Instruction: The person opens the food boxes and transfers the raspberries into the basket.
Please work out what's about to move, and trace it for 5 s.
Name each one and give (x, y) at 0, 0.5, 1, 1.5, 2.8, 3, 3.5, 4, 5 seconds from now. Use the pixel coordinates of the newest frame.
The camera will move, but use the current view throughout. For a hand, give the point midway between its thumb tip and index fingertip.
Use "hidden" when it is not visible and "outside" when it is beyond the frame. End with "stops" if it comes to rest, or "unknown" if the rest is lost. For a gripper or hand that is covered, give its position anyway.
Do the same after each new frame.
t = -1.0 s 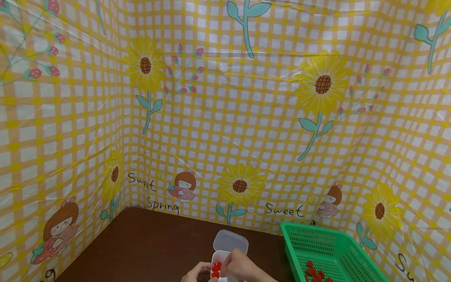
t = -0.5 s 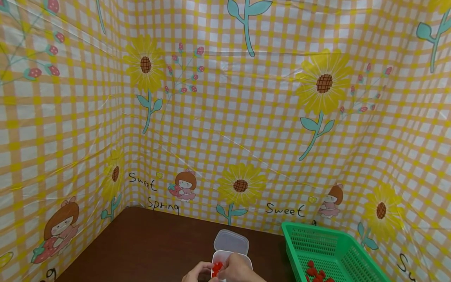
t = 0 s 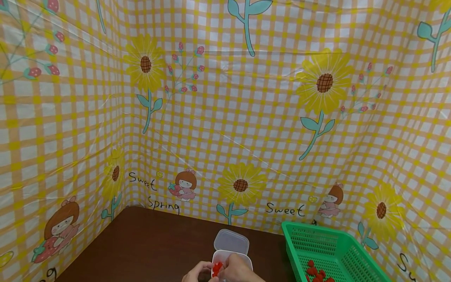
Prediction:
red raspberry: (216, 274) (217, 273) (223, 261) (238, 247) (291, 239) (297, 241) (311, 255) (319, 276) hidden
right hand: (234, 273) (234, 271) (238, 261) (251, 246) (304, 239) (313, 242) (330, 252) (332, 267) (322, 254)

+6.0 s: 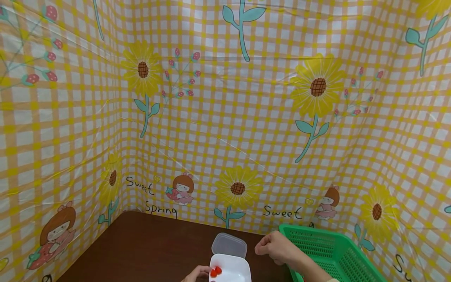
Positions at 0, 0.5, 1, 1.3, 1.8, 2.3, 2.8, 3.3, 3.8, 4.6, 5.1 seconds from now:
red raspberry: hidden hidden hidden hidden hidden hidden (217, 270) (216, 270) (217, 271) (239, 253) (260, 244)
right hand: (267, 247) (247, 258) (238, 268) (235, 272) (231, 277) (228, 279) (226, 280) (227, 279) (230, 269) (250, 249) (272, 241)

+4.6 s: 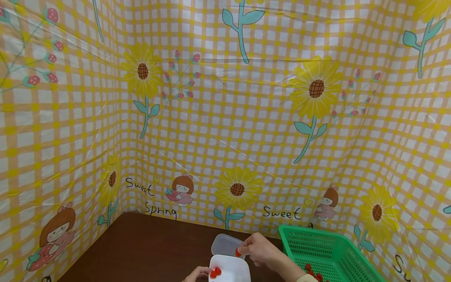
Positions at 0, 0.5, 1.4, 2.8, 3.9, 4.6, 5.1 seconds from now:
red raspberry: (238, 254) (260, 245) (300, 253) (308, 276) hidden hidden hidden
right hand: (250, 250) (271, 241) (317, 247) (323, 267) (285, 242) (261, 251) (245, 259)

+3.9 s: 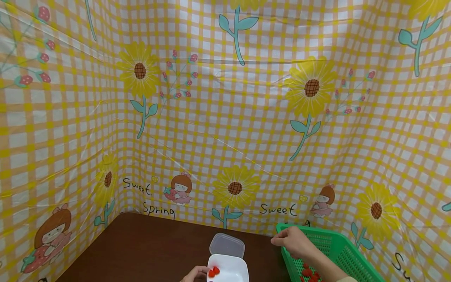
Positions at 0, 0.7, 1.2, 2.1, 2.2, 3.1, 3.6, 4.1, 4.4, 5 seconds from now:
right hand: (283, 238) (259, 247) (243, 255) (232, 264) (232, 264) (229, 270) (229, 270) (227, 270) stops

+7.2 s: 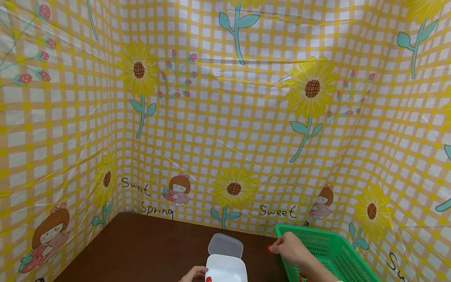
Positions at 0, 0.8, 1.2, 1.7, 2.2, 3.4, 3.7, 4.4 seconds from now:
red raspberry: (270, 248) (299, 260) (304, 272) (304, 273) (304, 273) hidden hidden hidden
right hand: (282, 248) (314, 256) (321, 265) (322, 266) (309, 251) (249, 259) (242, 263) (230, 272)

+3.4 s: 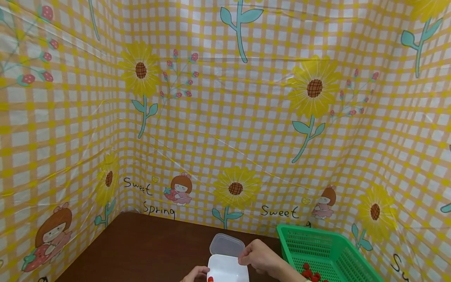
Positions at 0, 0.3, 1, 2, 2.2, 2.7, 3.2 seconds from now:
right hand: (250, 259) (243, 264) (231, 273) (225, 280) (224, 280) (225, 281) (228, 274)

